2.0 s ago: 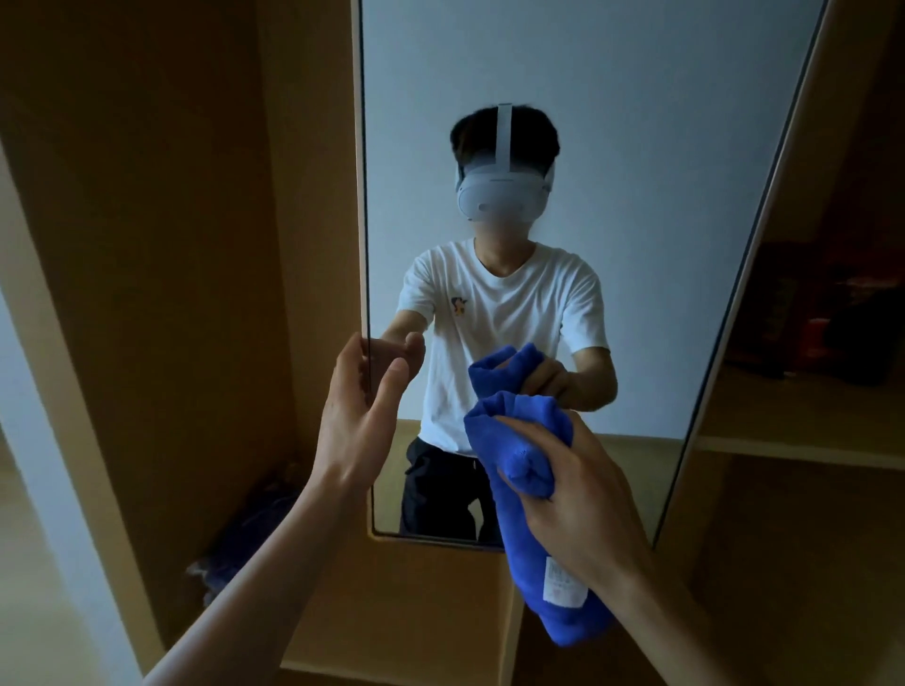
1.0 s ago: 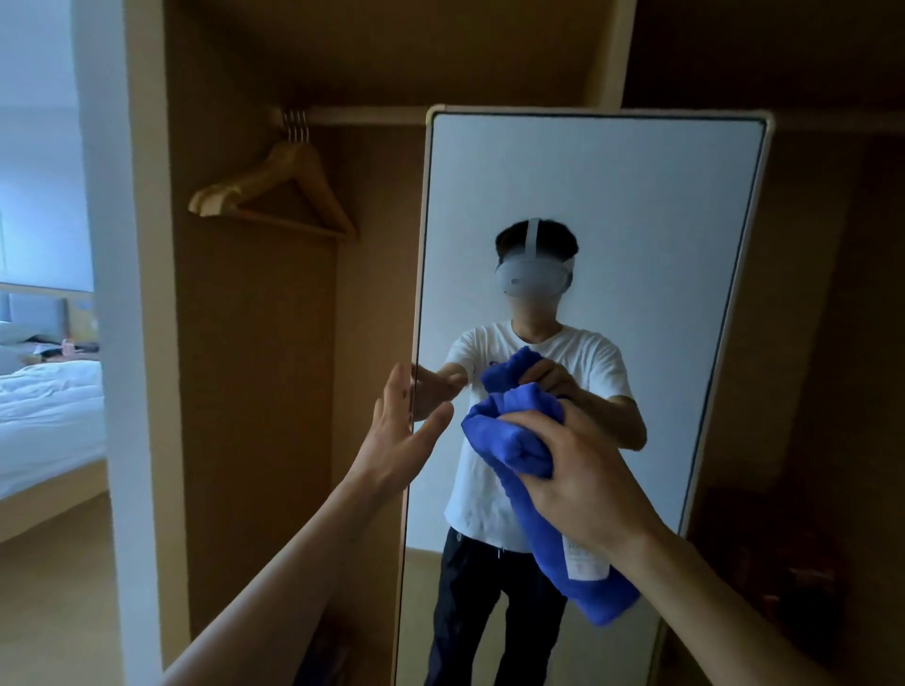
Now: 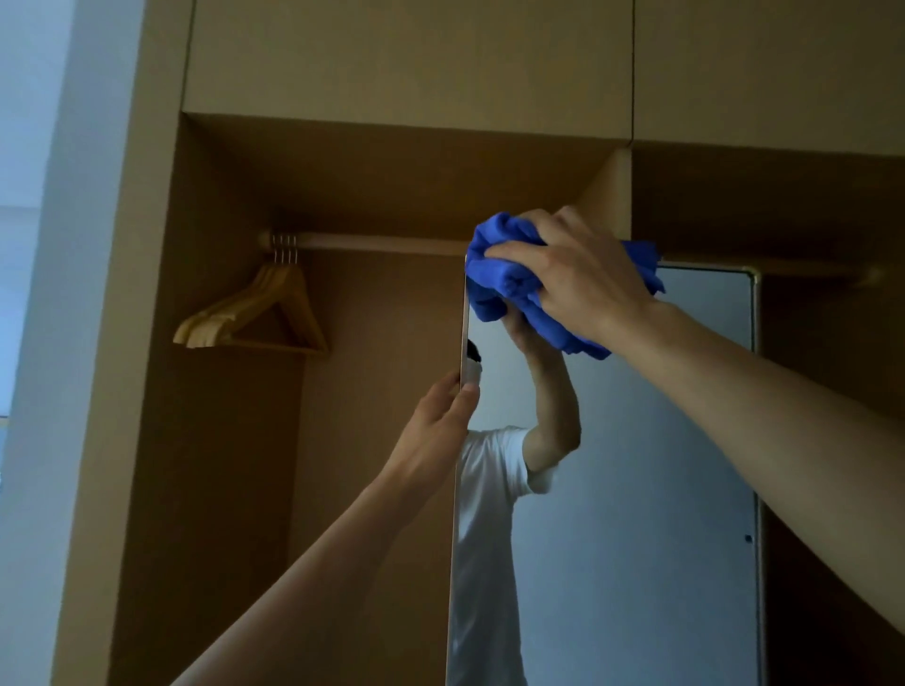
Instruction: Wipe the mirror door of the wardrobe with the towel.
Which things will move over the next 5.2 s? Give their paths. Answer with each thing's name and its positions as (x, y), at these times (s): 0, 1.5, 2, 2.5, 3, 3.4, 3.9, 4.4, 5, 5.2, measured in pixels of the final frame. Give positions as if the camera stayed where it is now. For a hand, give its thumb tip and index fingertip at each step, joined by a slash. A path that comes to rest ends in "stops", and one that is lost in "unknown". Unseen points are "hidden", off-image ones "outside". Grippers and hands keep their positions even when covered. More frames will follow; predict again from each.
blue towel: (544, 286) (541, 558) outside outside outside outside outside outside outside outside
left hand: (472, 374)/(467, 363) (421, 536)/(471, 558) (416, 656)/(455, 675) outside outside outside outside outside outside/(465, 640) (481, 628)/(476, 583)
right hand: (530, 273)/(493, 249) (517, 560)/(481, 522) outside/(476, 657) outside outside outside outside outside outside outside

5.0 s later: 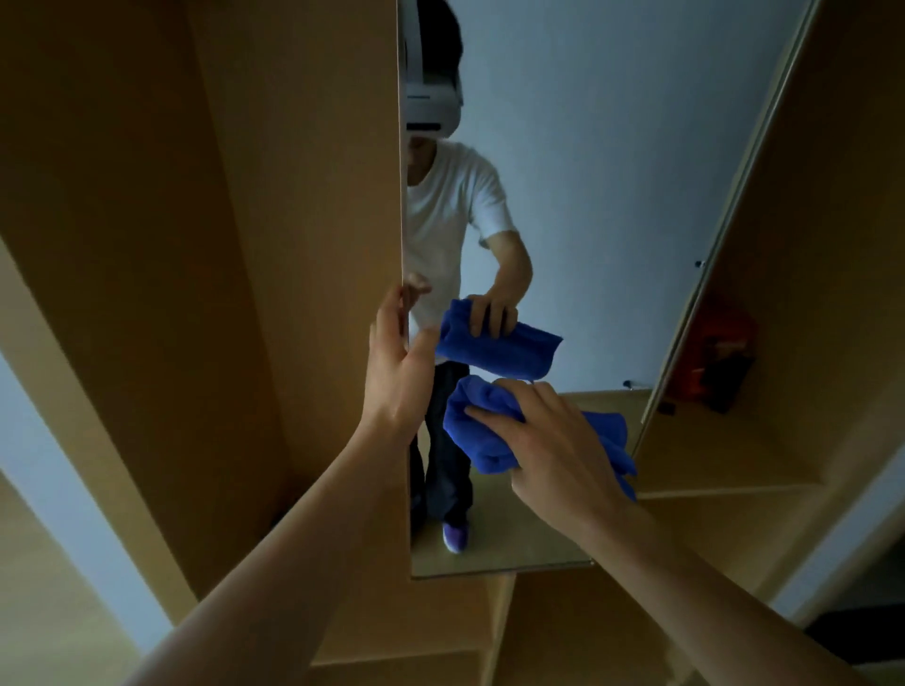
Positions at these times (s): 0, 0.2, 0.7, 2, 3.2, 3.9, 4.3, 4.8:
blue towel: (530, 436) (559, 345) (631, 98) outside (631, 111) (597, 232) (580, 305) (564, 359)
left hand: (430, 324)/(422, 281) (437, 258)/(432, 221) (487, 8)/(409, 21) outside (469, 57)/outside (461, 195)/(390, 131) (458, 248)/(397, 192) (446, 310)/(393, 262)
right hand: (520, 452)/(472, 413) (546, 357)/(496, 318) (604, 126)/(559, 59) outside (596, 134)/(557, 67) (559, 248)/(529, 201) (544, 316)/(517, 281) (529, 365)/(507, 334)

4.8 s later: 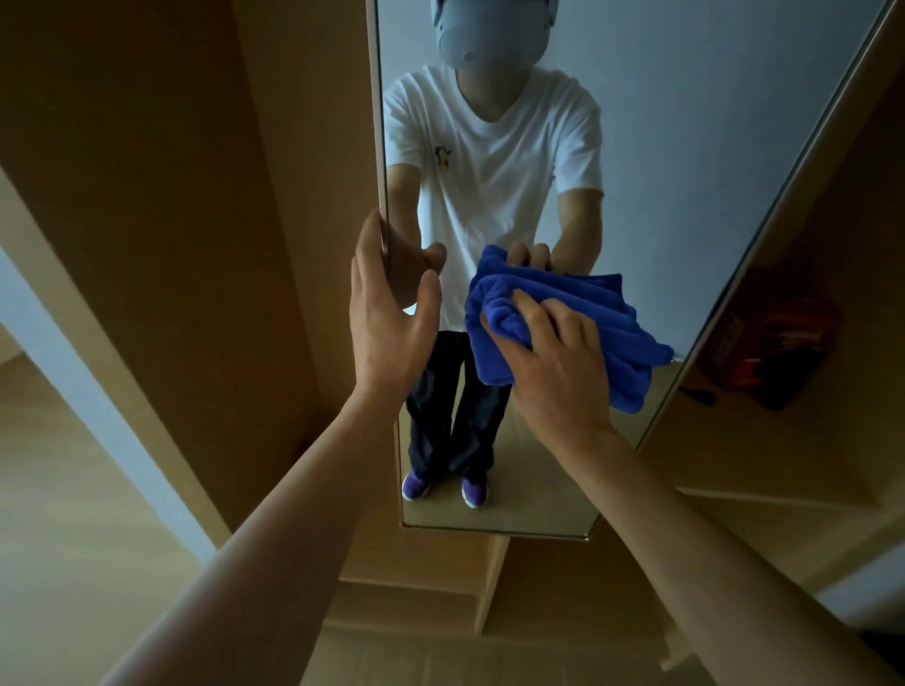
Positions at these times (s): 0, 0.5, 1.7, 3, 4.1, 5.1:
blue towel: (559, 339) (552, 366) (520, 492) (523, 575) (612, 414) outside
left hand: (427, 273)/(372, 215) (413, 323)/(400, 312) (421, 463)/(399, 441) (428, 498)/(402, 458) (524, 460)/(521, 378) outside
right hand: (517, 342)/(499, 306) (519, 370)/(495, 334) (493, 490)/(478, 472) (513, 593)/(480, 555) (576, 428)/(538, 403) outside

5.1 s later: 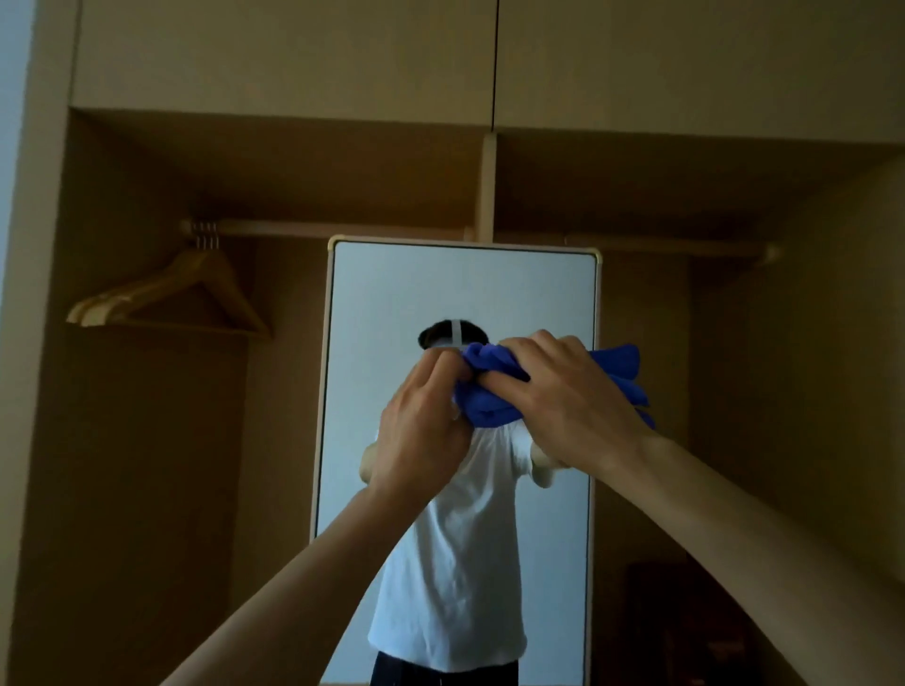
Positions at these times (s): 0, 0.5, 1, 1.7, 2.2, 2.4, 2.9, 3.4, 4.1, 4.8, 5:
blue towel: (544, 385) (546, 268) (537, 273) (526, 422) (521, 564) (523, 622) outside outside outside outside outside
left hand: (466, 405)/(469, 379) (480, 290)/(480, 228) (468, 286)/(472, 240) (451, 435)/(456, 403) (453, 582)/(456, 541) (453, 650)/(457, 603) outside outside outside outside outside
right hand: (527, 396)/(480, 369) (512, 275)/(492, 254) (511, 280)/(483, 258) (505, 432)/(473, 410) (506, 571)/(475, 547) (494, 632)/(472, 610) outside outside outside outside outside

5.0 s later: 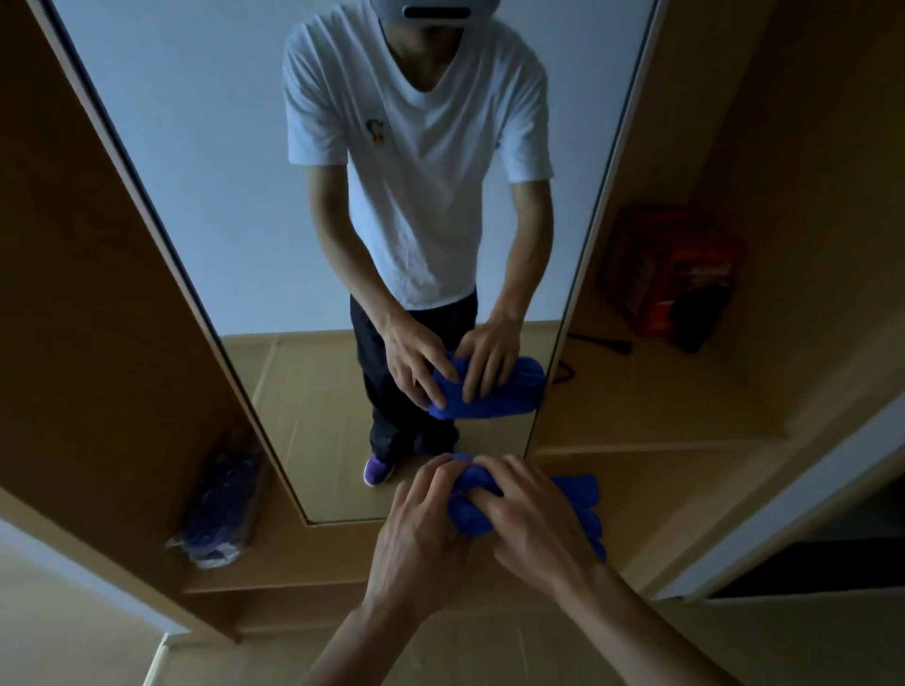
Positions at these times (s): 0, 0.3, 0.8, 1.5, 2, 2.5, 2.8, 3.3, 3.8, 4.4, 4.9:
blue towel: (523, 505) (574, 414) outside hidden hidden hidden outside outside (649, 143) (554, 380) (523, 488)
left hand: (471, 522)/(473, 463) (507, 435)/(515, 352) (641, 52)/outside unknown
right hand: (489, 517)/(462, 490) (527, 426)/(500, 388) (694, 57)/outside unknown

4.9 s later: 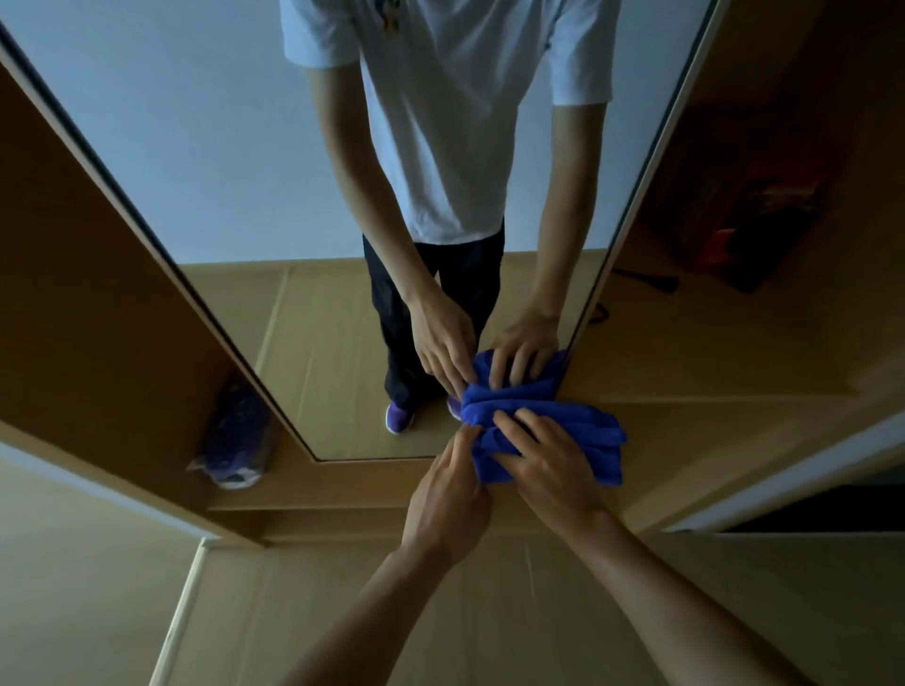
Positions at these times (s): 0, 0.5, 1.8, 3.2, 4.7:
blue towel: (540, 443) (527, 485) (590, 101) hidden hidden
left hand: (473, 483)/(480, 423) (491, 519)/(478, 467) outside unknown
right hand: (503, 455)/(492, 440) (499, 511)/(487, 489) (528, 61)/outside unknown

